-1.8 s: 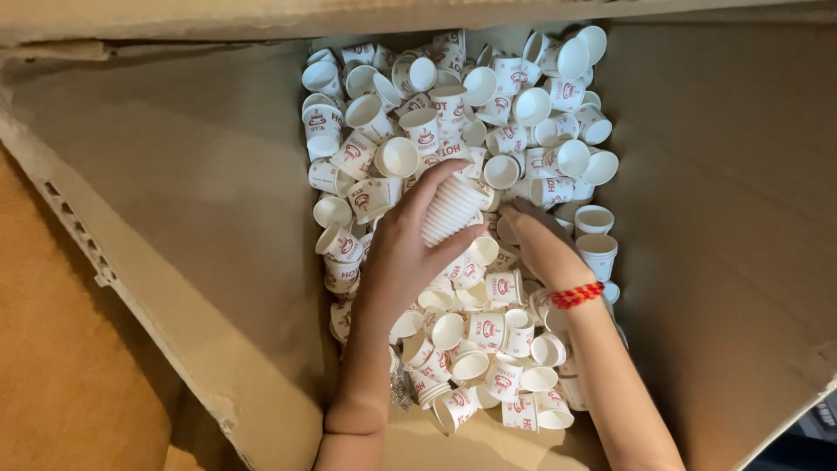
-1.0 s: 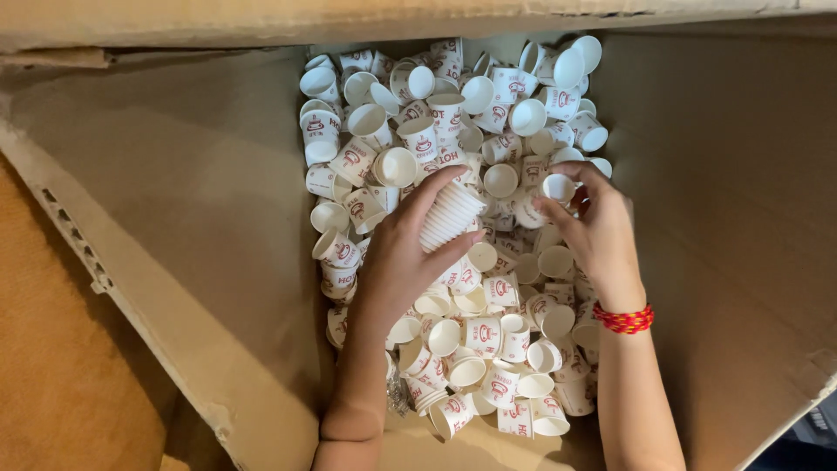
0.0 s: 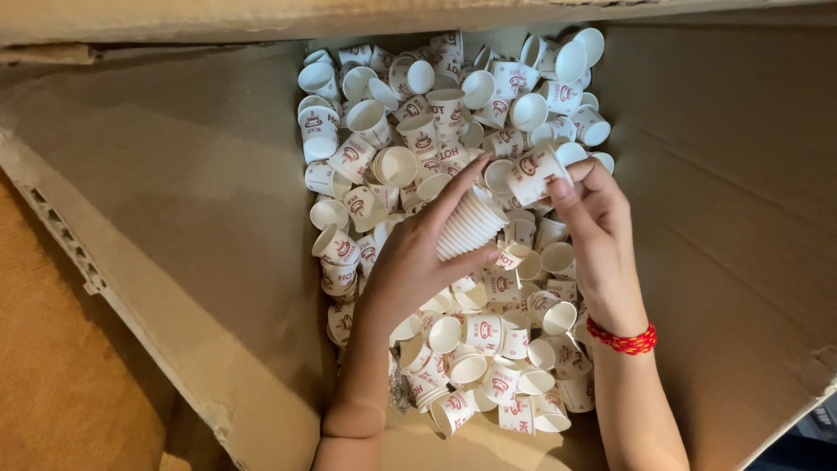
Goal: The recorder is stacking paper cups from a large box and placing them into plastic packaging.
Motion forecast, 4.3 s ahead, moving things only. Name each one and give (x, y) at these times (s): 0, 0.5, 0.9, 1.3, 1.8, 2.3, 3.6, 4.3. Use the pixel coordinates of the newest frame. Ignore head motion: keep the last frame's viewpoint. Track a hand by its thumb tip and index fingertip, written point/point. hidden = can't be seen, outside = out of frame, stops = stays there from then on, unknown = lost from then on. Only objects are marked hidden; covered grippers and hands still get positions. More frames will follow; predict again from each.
stack of nested paper cups: (467, 228) (446, 206) (443, 207) (461, 226) (452, 215) (476, 236) (455, 210) (454, 216)
white printed paper cup: hidden hidden hidden (531, 204) (570, 175) (530, 201) hidden hidden
left hand: (500, 257)/(482, 155) (482, 225)/(458, 157) (476, 225)/(453, 151) (492, 253)/(479, 175) (490, 244)/(473, 168) (507, 264)/(497, 179) (487, 237)/(465, 155) (489, 243)/(467, 163)
right hand: (552, 189)/(552, 189) (509, 237)/(503, 205) (498, 230)/(509, 205) (540, 195)/(553, 179) (591, 172)/(619, 128) (524, 217)/(531, 177) (514, 229)/(507, 205) (550, 178)/(556, 149)

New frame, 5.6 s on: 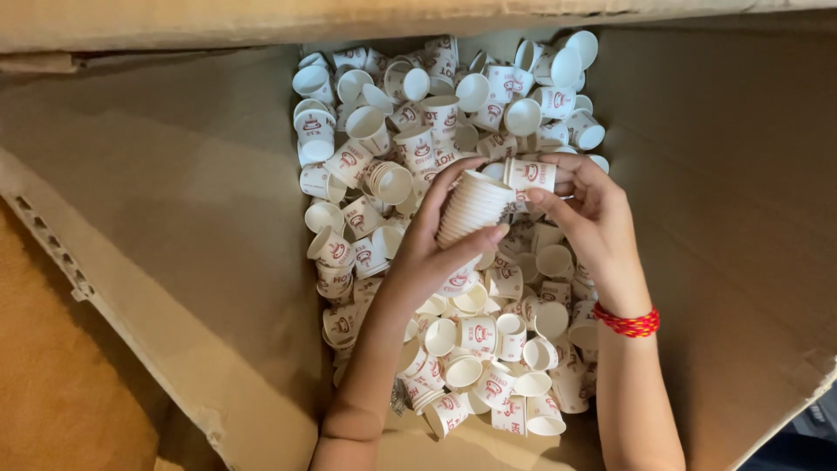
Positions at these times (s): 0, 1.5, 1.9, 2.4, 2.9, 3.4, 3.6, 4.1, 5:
stack of nested paper cups: (471, 216) (488, 223) (495, 238) (475, 216) (481, 238) (474, 225) (475, 228) (478, 240) (453, 216)
white printed paper cup: hidden (548, 167) (523, 210) hidden hidden hidden hidden hidden hidden
left hand: (497, 230)/(478, 159) (509, 235)/(487, 167) (514, 251)/(514, 174) (501, 237)/(484, 161) (503, 267)/(500, 175) (498, 252)/(483, 170) (496, 256)/(485, 170) (500, 271)/(492, 174) (483, 241)/(456, 162)
right hand: (532, 193)/(538, 164) (550, 204)/(593, 142) (538, 217)/(525, 214) (505, 236)/(490, 221) (554, 210)/(548, 170) (515, 242)/(502, 226) (504, 243)/(503, 234) (545, 219)/(553, 155) (481, 240)/(482, 207)

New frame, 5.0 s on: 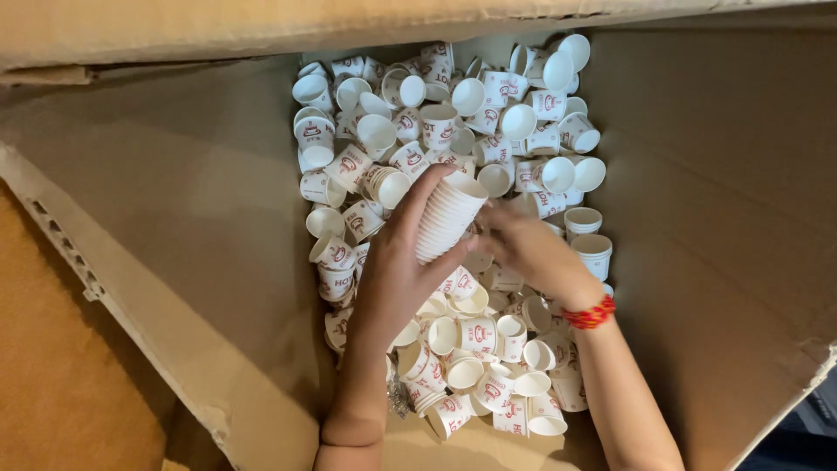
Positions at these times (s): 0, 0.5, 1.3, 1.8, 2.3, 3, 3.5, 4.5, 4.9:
stack of nested paper cups: (447, 218) (478, 256) (457, 220) (478, 237) (479, 237) (418, 229) (424, 230) (432, 235) (435, 236)
white printed paper cup: hidden hidden hidden (549, 171) (500, 197) hidden hidden hidden hidden
left hand: (477, 242)/(449, 166) (484, 280)/(495, 201) (488, 242)/(456, 162) (498, 257)/(488, 186) (490, 246)/(479, 172) (393, 240)/(350, 180) (408, 254)/(357, 201) (425, 261)/(370, 209) (431, 264)/(375, 212)
right hand: (477, 242)/(476, 210) (544, 214)/(528, 186) (485, 263)/(472, 239) (559, 195)/(550, 198) (504, 251)/(510, 179) (464, 282)/(452, 213) (474, 286)/(456, 221) (479, 287)/(459, 224) (477, 286)/(462, 225)

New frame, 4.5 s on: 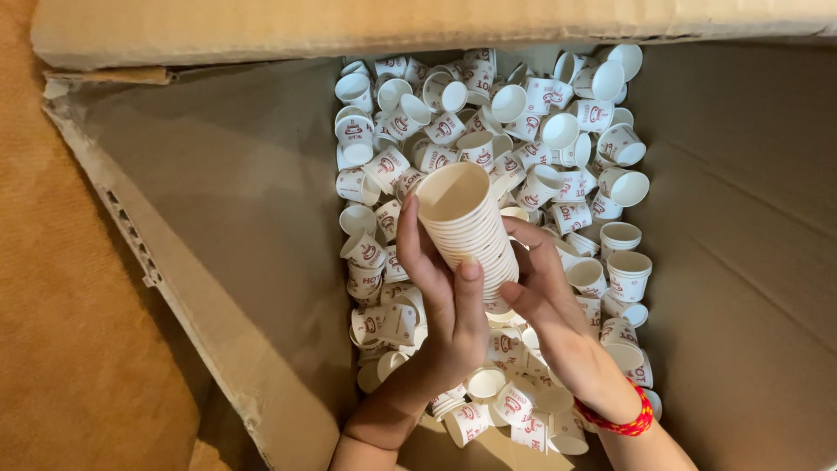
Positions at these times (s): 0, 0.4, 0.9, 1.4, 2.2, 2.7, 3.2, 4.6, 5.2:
stack of nested paper cups: (471, 235) (474, 237) (485, 238) (491, 236) (503, 238) (513, 239) (517, 241) (531, 245) (534, 245)
left hand: (464, 262)/(412, 206) (470, 265)/(417, 210) (482, 268)/(432, 210) (490, 269)/(441, 211) (500, 274)/(459, 215) (506, 276)/(471, 217) (509, 281)/(476, 222) (525, 285)/(497, 227) (530, 284)/(505, 223)
right hand: (515, 292)/(497, 227) (513, 291)/(499, 228) (519, 289)/(507, 226) (524, 286)/(511, 226) (531, 279)/(520, 225) (539, 276)/(523, 216) (542, 279)/(528, 215) (554, 282)/(541, 210) (559, 278)/(537, 212)

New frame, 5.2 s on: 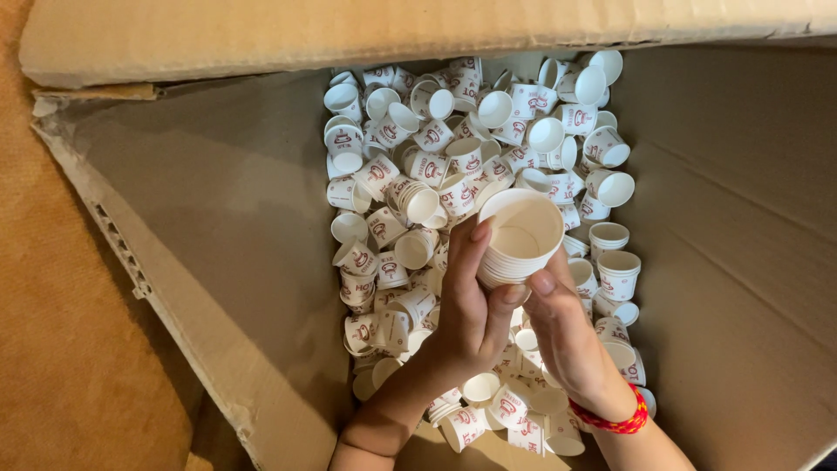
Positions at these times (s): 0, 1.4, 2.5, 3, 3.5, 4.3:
stack of nested paper cups: (518, 243) (531, 243) (542, 248) (433, 231) (447, 235) (483, 238)
left hand: (515, 281)/(488, 222) (524, 281)/(506, 230) (537, 287)/(527, 236) (414, 208)/(384, 155) (465, 221)/(437, 163) (506, 253)/(493, 185)
right hand: (542, 275)/(521, 212) (564, 274)/(517, 227) (587, 273)/(515, 241) (508, 241)/(505, 210) (516, 222)/(513, 210) (559, 198)/(557, 185)

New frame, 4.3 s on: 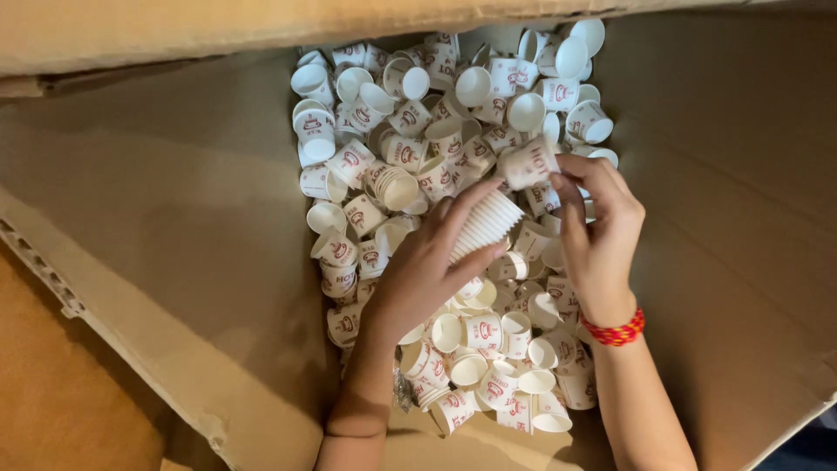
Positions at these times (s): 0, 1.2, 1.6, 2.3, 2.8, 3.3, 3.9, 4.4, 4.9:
stack of nested paper cups: (476, 230) (262, 283) (261, 300) (448, 235) (590, 195) (674, 178) (674, 182) (665, 182) (646, 215)
clear plastic sleeve: (403, 390) hidden (392, 354) (476, 337) (476, 337) (499, 271) (487, 258) (485, 251) (479, 161)
left hand: (501, 246)/(486, 174) (304, 291)/(181, 237) (280, 324)/(149, 267) (449, 243)/(400, 172) (488, 300)/(477, 219) (506, 239)/(504, 209) (471, 336)/(483, 257) (449, 268)/(474, 233) (481, 249)/(465, 175)
right hand: (556, 185)/(554, 172) (386, 398)/(389, 400) (414, 345)/(407, 340) (467, 316)/(524, 180) (532, 253)/(659, 141) (602, 234)/(752, 168) (601, 238)/(758, 169) (593, 235)/(667, 199) (571, 275)/(775, 146)

